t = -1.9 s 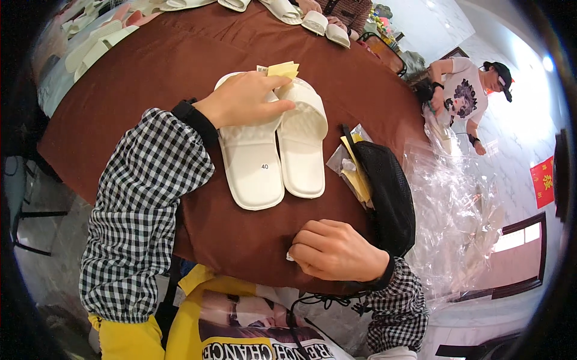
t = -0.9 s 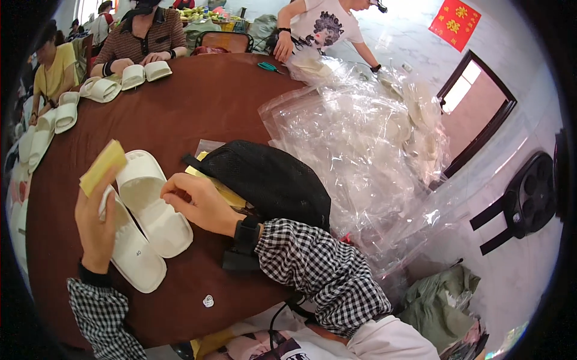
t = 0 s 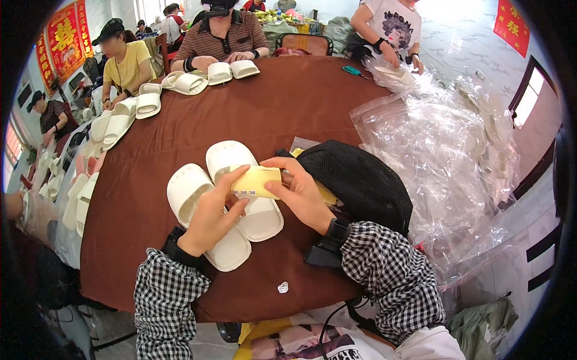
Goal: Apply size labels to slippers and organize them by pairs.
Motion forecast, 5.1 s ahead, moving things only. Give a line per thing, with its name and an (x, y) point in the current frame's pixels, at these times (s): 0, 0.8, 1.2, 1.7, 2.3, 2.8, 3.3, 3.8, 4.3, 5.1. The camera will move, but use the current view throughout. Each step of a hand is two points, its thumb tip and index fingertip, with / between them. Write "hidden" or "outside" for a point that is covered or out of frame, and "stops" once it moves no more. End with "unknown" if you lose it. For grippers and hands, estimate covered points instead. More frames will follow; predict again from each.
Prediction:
yellow size label sheet: (256, 182) (256, 193) (255, 194) (231, 163) (210, 151) (212, 152) (210, 153) (210, 152) (205, 159) (200, 156)
left hand: (247, 203)/(246, 170) (248, 202)/(248, 188) (249, 203)/(248, 190) (222, 180)/(219, 163) (201, 163)/(196, 147) (202, 165)/(199, 149) (201, 166)/(198, 150) (200, 167)/(196, 151) (189, 167)/(192, 150) (194, 174)/(200, 155)
right hand: (265, 187)/(262, 168) (263, 195)/(258, 182) (262, 198)/(262, 189) (266, 192)/(269, 187) (262, 194)/(265, 191) (263, 196)/(265, 191) (266, 196)/(262, 190) (277, 212)/(259, 197) (267, 214)/(255, 199) (402, 265)/(402, 238)

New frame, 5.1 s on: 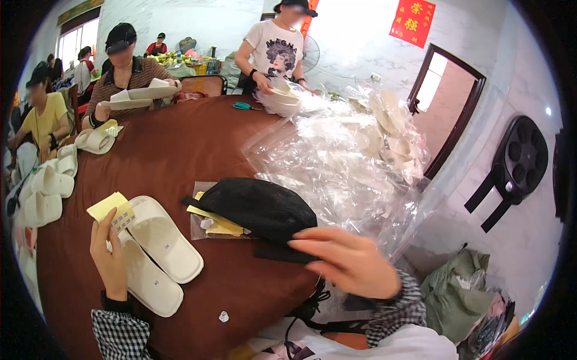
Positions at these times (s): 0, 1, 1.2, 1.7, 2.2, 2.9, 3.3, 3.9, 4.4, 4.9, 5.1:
yellow size label sheet: (112, 211) (116, 206) (107, 205) (156, 213) (330, 183) (327, 199) (331, 202) (330, 202) (337, 207) (341, 204) (333, 190)
clear plastic bag: hidden (371, 105) (334, 63) (300, 163) (308, 157) (321, 166) (331, 168) (324, 166) (324, 162) (327, 156) (331, 167)
left hand: (110, 229)/(112, 211) (118, 231)/(122, 210) (110, 231)/(111, 210) (147, 243)/(154, 221) (343, 231)/(335, 195) (327, 233)/(317, 213) (326, 235)/(321, 216) (326, 235)/(320, 217) (329, 236)/(325, 216) (336, 232)/(334, 210) (322, 229)/(324, 206)
right hand: (312, 268)/(299, 244) (393, 80)/(387, 72) (441, 49)/(404, 31) (349, 169)/(343, 162) (355, 168)/(346, 163) (382, 183)/(376, 175) (384, 173)/(385, 166) (344, 140)/(349, 137) (354, 125)/(353, 129) (332, 185)/(324, 168) (341, 194)/(334, 180)

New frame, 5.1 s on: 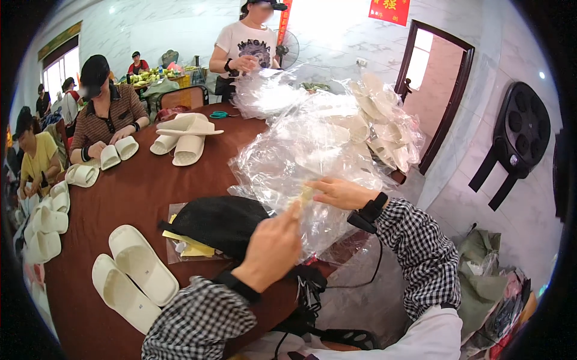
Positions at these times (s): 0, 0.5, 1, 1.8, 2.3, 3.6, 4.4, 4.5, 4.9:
yellow size label sheet: (303, 198) (287, 221) (298, 234) (320, 220) (289, 195) (96, 232) (142, 274) (124, 268) (58, 279)
white slipper labeled 40: (124, 295) (124, 295) (124, 295) (124, 295) (124, 295) (124, 295) (83, 288) (73, 285) hidden
white slipper: (143, 265) (143, 265) (143, 265) (143, 265) (143, 265) (143, 265) (108, 266) (94, 262) (49, 274)
white slipper: (189, 127) (189, 127) (189, 127) (189, 127) (189, 127) (189, 127) (191, 125) (200, 113) (144, 105)
white slipper: (188, 148) (188, 148) (188, 148) (188, 148) (188, 148) (188, 148) (195, 137) (197, 127) (168, 132)
clear plastic bag: (302, 171) (302, 174) (304, 172) (285, 173) stops
left hand: (296, 241)/(295, 217) (280, 259)/(280, 236) (277, 258)/(287, 246) (301, 235)/(306, 226) (284, 238)/(280, 213) (126, 286)/(104, 256) (149, 307)/(137, 301) (130, 299)/(119, 293) (68, 304)/(61, 292)
right hand: (316, 198)/(309, 183) (306, 227)/(290, 212) (313, 254)/(295, 226) (310, 243)/(290, 222) (358, 218)/(345, 191) (144, 205)/(141, 205) (214, 134)/(214, 129) (223, 118)/(221, 114) (176, 99)/(168, 93)

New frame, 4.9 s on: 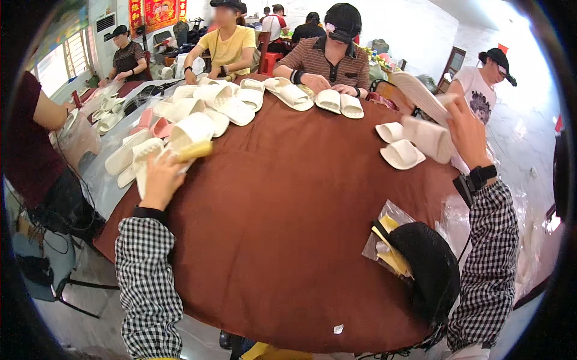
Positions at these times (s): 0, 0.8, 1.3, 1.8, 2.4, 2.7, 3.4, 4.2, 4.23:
yellow size label sheet: (194, 151) (213, 144) (206, 154) (233, 161) (299, 153) (264, 142) (242, 153) (301, 173) (306, 181)
white slipper labeled 40: (147, 162) (134, 144) hidden hidden hidden hidden hidden hidden hidden
white slipper: (188, 139) (156, 147) stops
white slipper: (420, 97) (254, 220) (250, 218) (289, 227) (314, 240) (364, 213) (336, 231) (345, 225) (345, 225)
white slipper: (431, 139) (311, 240) (323, 246) (389, 248) (389, 248) (389, 248) (271, 229) (299, 252) (299, 252)
left hand: (181, 176)/(185, 162) (232, 175)/(233, 158) (243, 197)/(224, 161) (255, 180)/(255, 163) (315, 184)/(320, 155) (299, 181)/(292, 141) (244, 195)/(258, 162) (296, 211)/(303, 209) (299, 217)/(305, 217)
right hand: (452, 120)/(450, 110) (336, 241)/(325, 231) (333, 246)/(326, 234) (300, 291)/(308, 227) (321, 256)/(326, 206) (386, 216)/(388, 184) (358, 236)/(353, 209) (361, 224)/(365, 197) (360, 225)/(365, 196)

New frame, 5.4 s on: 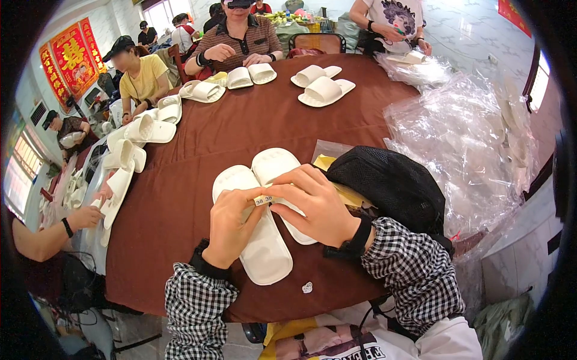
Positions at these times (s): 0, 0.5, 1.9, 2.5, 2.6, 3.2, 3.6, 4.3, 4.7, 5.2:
yellow size label sheet: (263, 198) (270, 195) (239, 161) (234, 159) stops
size 38 sticker: (269, 199) (273, 204) (264, 233) (261, 235) (261, 236) (259, 237) stops
left hand: (263, 205)/(263, 192) (268, 208)/(268, 193) (232, 179)/(224, 162) (228, 179)/(220, 160) (227, 179)/(218, 160) (227, 180)/(221, 161) (223, 181)/(216, 162) stops
right hand: (277, 209)/(269, 192) (281, 206)/(281, 199) (268, 230)/(268, 225) (270, 230)/(264, 224) (272, 232)/(265, 226) (290, 249)/(266, 237) (283, 251)/(264, 235) stops

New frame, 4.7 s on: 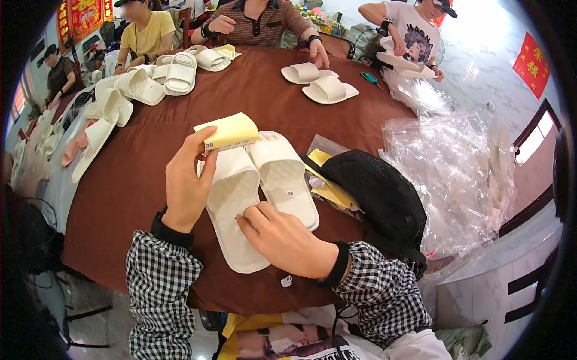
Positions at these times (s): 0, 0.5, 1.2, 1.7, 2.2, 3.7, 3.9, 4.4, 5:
yellow size label sheet: (228, 131) (228, 131) (213, 127) (204, 125) (210, 131) (219, 132) (258, 175) (192, 174) (101, 142)
white slipper: (283, 181) (283, 181) (283, 181) (283, 181) (279, 183) (256, 196) (248, 189) (217, 170) (124, 135)
white slipper: (235, 209) (235, 209) (235, 209) (235, 209) (240, 208) (200, 182) (200, 182) (155, 169) (94, 134)
left hand: (214, 154)/(214, 129) (213, 153)/(212, 128) (207, 153)/(207, 121) (198, 156)/(213, 129) (229, 178)/(225, 134) (249, 186)/(232, 136) (288, 233)/(276, 180) (215, 215)/(208, 172) (128, 157)/(112, 138)
right hand: (260, 237)/(243, 215) (261, 238)/(244, 216) (261, 238)/(240, 217) (271, 223)/(255, 212) (295, 168)/(298, 153) (274, 189)/(277, 159) (274, 187)/(275, 158) (275, 192)/(271, 168) (275, 192)/(269, 175)

